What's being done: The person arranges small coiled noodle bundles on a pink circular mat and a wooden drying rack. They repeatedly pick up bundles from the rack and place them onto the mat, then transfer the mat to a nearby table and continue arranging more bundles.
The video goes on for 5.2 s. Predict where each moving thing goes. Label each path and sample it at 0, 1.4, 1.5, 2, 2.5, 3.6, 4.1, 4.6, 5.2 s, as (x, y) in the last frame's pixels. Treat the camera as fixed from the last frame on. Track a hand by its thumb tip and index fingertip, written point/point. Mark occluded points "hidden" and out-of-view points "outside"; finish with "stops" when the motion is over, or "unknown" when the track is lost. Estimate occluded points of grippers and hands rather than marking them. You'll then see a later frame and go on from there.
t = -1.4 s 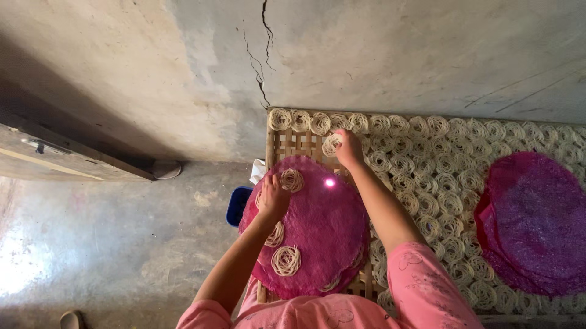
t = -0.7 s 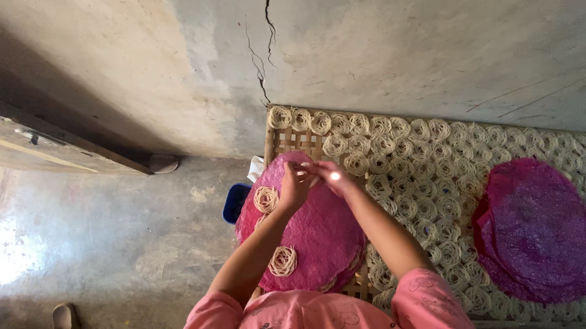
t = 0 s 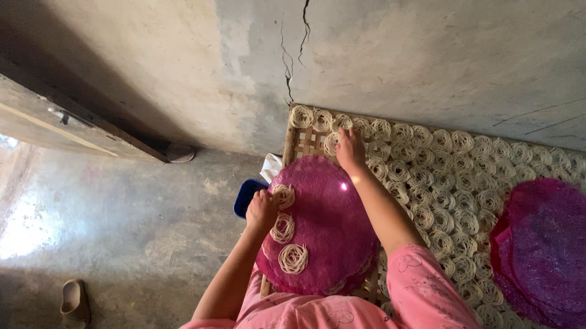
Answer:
round pink mesh mat: (317, 226) (307, 219) (307, 218) (307, 219) (291, 215) (288, 226) (291, 227) stops
coiled noodle bundle: (334, 143) hidden hidden (327, 144) (327, 144) (332, 143) (333, 144) (346, 134) (334, 143)
coiled noodle bundle: (282, 196) (315, 136) (315, 137) (318, 141) stops
coiled noodle bundle: (281, 228) (281, 228) (281, 228) (275, 217) (301, 208) (301, 138) stops
left hand: (277, 194)/(268, 198) (262, 212)/(254, 202) (262, 211)/(256, 206) (259, 217)/(258, 212) (241, 224)/(242, 223) (237, 240)/(239, 242) (240, 242)/(241, 244) (239, 242)/(241, 244) (252, 257)/(253, 254)
right hand: (337, 143)/(339, 127) (312, 136)/(313, 121) (314, 136)/(315, 116) (267, 223)/(277, 211) (309, 197)/(304, 198) (333, 140)/(341, 140) (333, 140)/(342, 136) (346, 126)/(350, 124) (337, 143)/(337, 134)

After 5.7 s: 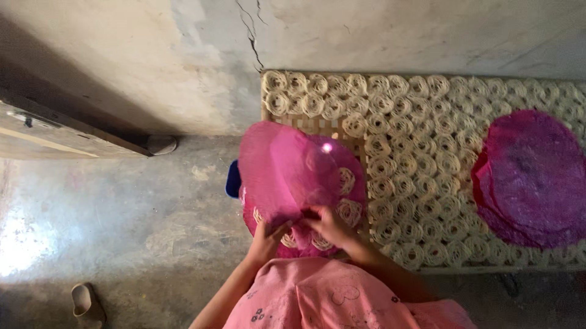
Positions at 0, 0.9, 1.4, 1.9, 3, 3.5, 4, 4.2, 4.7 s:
round pink mesh mat: (288, 174) (277, 195) (276, 194) (364, 145) (536, 176) stops
coiled noodle bundle: (300, 218) (336, 130) (336, 126) hidden (359, 127) stops
coiled noodle bundle: (344, 181) (344, 181) (344, 181) (344, 181) (344, 181) (337, 185) (335, 182) (350, 163) (310, 124)
left hand: (289, 225)/(293, 220) (243, 234)/(250, 228) (247, 231)/(250, 221) (336, 211)/(336, 191) (280, 252)/(270, 235) (279, 223)/(274, 209) (307, 175)/(300, 165) (314, 165)/(304, 155) (319, 167)/(313, 166)
right hand: (303, 220)/(298, 214) (337, 124)/(338, 113) (342, 126)/(345, 105) (429, 166)/(424, 163) (347, 204)/(351, 195) (339, 193)/(337, 193) (342, 189)/(344, 188) (360, 150)/(359, 150) (310, 115)/(309, 108)

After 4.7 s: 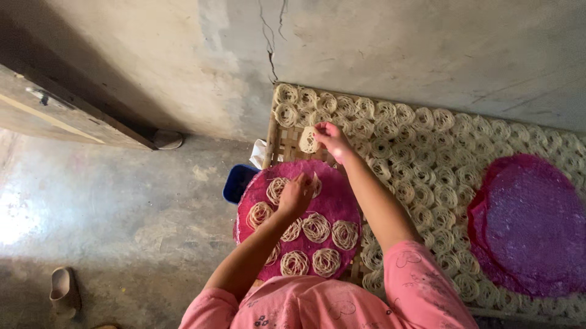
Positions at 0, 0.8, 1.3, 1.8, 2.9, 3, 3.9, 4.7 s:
round pink mesh mat: (299, 222) (299, 222) (299, 222) (299, 222) (302, 221) (300, 221) (301, 223) (276, 221)
coiled noodle bundle: (309, 186) (299, 154) (297, 133) (299, 139) stops
coiled noodle bundle: (279, 191) (279, 191) (279, 191) (281, 191) (296, 140) (281, 135) (276, 140) (276, 140)
coiled noodle bundle: (260, 217) (260, 217) (260, 217) (260, 217) (260, 217) (260, 217) (262, 219) (323, 207)
left hand: (313, 184)/(307, 182) (302, 167)/(301, 158) (273, 184)/(265, 178) (272, 191)/(270, 180) (242, 219)/(243, 213) (240, 219)/(243, 214) (242, 217)/(241, 220) (218, 208)/(220, 210)
right hand: (310, 131)/(310, 124) (298, 152)/(297, 157) (294, 131)/(295, 122) (309, 140)/(311, 119) (292, 137)/(291, 138) (280, 128)/(278, 129) (246, 226)/(258, 219) (326, 206)/(323, 203)

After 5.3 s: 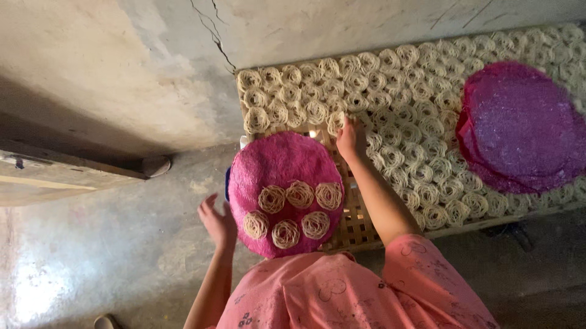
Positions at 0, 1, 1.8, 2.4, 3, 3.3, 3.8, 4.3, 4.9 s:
coiled noodle bundle: (329, 196) (334, 194) (343, 146) stops
coiled noodle bundle: (299, 195) (299, 195) (301, 197) (321, 212) (347, 172) stops
coiled noodle bundle: (272, 199) (272, 199) (272, 199) (272, 199) (272, 199) (272, 199) (269, 209) (279, 208) (356, 201)
left hand: (226, 204)/(218, 196) (293, 191)/(291, 184) (292, 194)/(295, 187) (326, 219)/(322, 200) (263, 204)/(256, 191) (264, 199)/(259, 195) (268, 202)/(262, 195) (288, 199)/(282, 192) (310, 229)/(311, 213)
right hand: (339, 126)/(347, 110) (344, 187)/(342, 187) (351, 144)/(353, 131) (329, 204)/(325, 208) (351, 164)/(355, 161) (358, 167)/(361, 164) (354, 166)/(360, 160) (343, 184)/(347, 182) (364, 193)/(362, 187)

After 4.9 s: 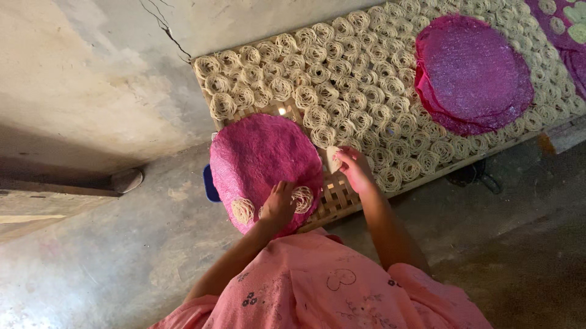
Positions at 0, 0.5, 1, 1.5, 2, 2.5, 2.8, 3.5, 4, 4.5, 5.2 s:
coiled noodle bundle: (300, 199) (300, 200) (313, 205) (341, 182) stops
coiled noodle bundle: (268, 214) (268, 214) (268, 214) (268, 214) (273, 216) (303, 221) (303, 210) (306, 204) (316, 201) (361, 202) hidden
left hand: (295, 198)/(293, 183) (291, 198)/(291, 185) (310, 218)/(313, 196) (270, 220)/(268, 200) (267, 210)/(267, 197) (296, 219)/(293, 211) (286, 211)/(286, 204) (291, 206)/(284, 191) (297, 213)/(296, 202) (274, 209)/(273, 200) (233, 218)/(242, 215)
right hand: (340, 153)/(337, 148) (338, 160)/(346, 146) (321, 200)/(314, 200) (347, 182)/(347, 176) (349, 185)/(360, 171) (313, 219)/(308, 218) (326, 208)/(325, 202) (316, 201)/(311, 201) (334, 199)/(327, 193) (367, 201)/(364, 196) (319, 197)/(319, 183)

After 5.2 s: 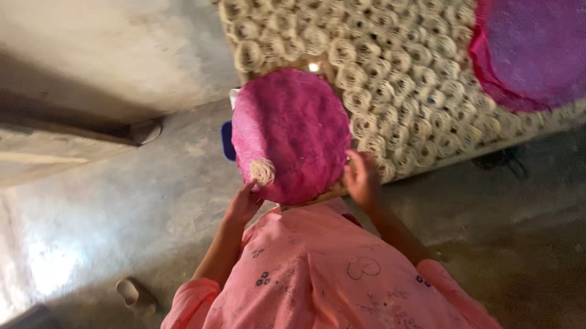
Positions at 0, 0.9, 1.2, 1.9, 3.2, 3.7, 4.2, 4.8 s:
round pink mesh mat: (291, 136) (274, 136) (270, 139) (275, 135) (566, 8) (560, 42) stops
pink mesh mat with noodle coils stuck on: hidden hidden hidden hidden (480, 58) (463, 81) (484, 72) (398, 110)
coiled noodle bundle: (262, 172) (301, 125) (329, 63) (319, 53) stops
left hand: (253, 179)/(261, 177) (227, 169)/(229, 161) (220, 172)/(226, 163) (239, 160)/(238, 158) (490, 51)/(464, 36) (415, 82)/(419, 71) (462, 64)/(471, 49) (431, 76)/(433, 88)
right hand: (346, 165)/(348, 151) (313, 112)/(306, 110) (326, 54)/(328, 48) (286, 79)/(293, 64) outside (579, 80)/(580, 72) (514, 41)/(512, 36) (429, 97)/(434, 80)

